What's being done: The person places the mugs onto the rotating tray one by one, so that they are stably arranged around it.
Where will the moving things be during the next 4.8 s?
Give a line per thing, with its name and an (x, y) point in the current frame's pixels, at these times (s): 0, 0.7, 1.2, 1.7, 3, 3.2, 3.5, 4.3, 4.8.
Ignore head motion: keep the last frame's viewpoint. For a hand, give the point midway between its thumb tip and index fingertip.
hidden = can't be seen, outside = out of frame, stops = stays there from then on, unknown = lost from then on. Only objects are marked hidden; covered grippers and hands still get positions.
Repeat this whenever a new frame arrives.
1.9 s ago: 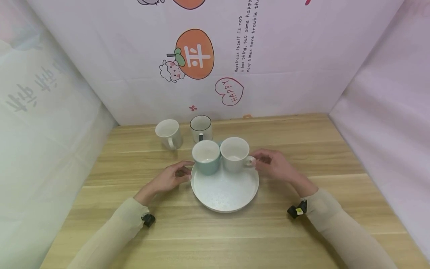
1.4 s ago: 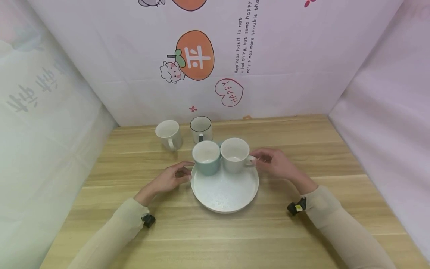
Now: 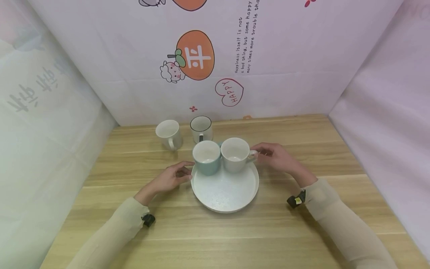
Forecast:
left hand: (197, 170) (196, 169) (191, 165) (183, 158) (175, 146) (175, 146) (174, 146) stops
right hand: (257, 154) (260, 155) (262, 157) (263, 163) (260, 171) stops

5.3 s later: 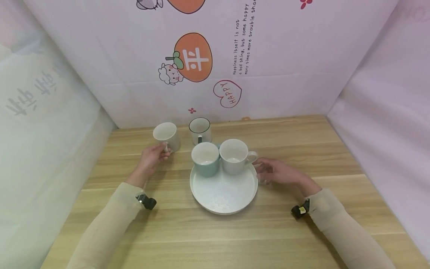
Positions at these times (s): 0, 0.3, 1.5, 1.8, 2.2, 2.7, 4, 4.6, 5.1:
left hand: (171, 145) (171, 146) (169, 147) (169, 147) (168, 148) (167, 148) (164, 150) (164, 150) (167, 152)

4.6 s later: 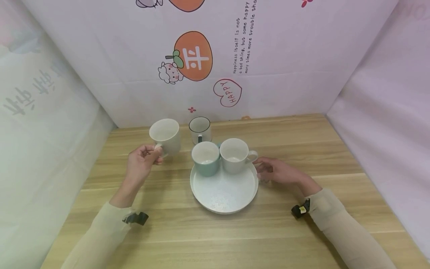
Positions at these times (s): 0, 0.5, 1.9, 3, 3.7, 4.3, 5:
wide textured white mug: (165, 137) (170, 136) (187, 142) (214, 156) (227, 164) (234, 174) (238, 181)
left hand: (165, 150) (167, 151) (182, 163) (206, 178) (217, 186) (225, 194) (229, 199)

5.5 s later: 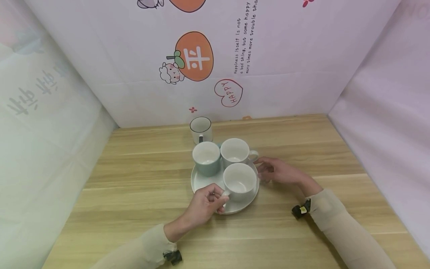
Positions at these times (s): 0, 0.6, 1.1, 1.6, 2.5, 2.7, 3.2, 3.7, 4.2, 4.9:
left hand: (231, 199) (228, 199) (234, 200) (239, 205) (248, 208) (248, 208) (237, 199) (227, 191) (215, 184) (202, 177)

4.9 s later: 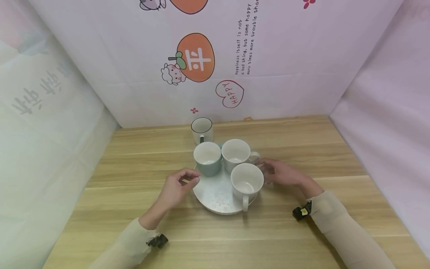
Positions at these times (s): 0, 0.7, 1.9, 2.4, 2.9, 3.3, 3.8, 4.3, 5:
left hand: (203, 178) (194, 170) (191, 152) (195, 147) (200, 144) (203, 142) (204, 143) (203, 142) (198, 143)

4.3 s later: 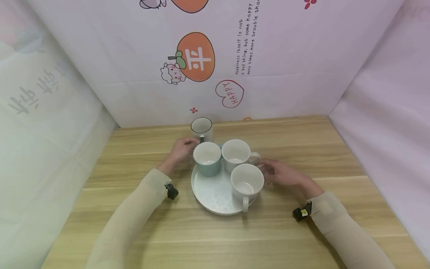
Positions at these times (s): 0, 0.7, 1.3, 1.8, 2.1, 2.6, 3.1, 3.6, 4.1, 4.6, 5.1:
white mug with black rim and handle: (202, 131) (200, 131) (199, 131) (199, 131) (199, 131) (198, 133) (193, 132) (190, 134) (186, 135) (183, 135) (178, 137)
left hand: (203, 142) (198, 143) (197, 141) (199, 141) (198, 142) (196, 142) (192, 142) (187, 144) (184, 146) (179, 148) (172, 150)

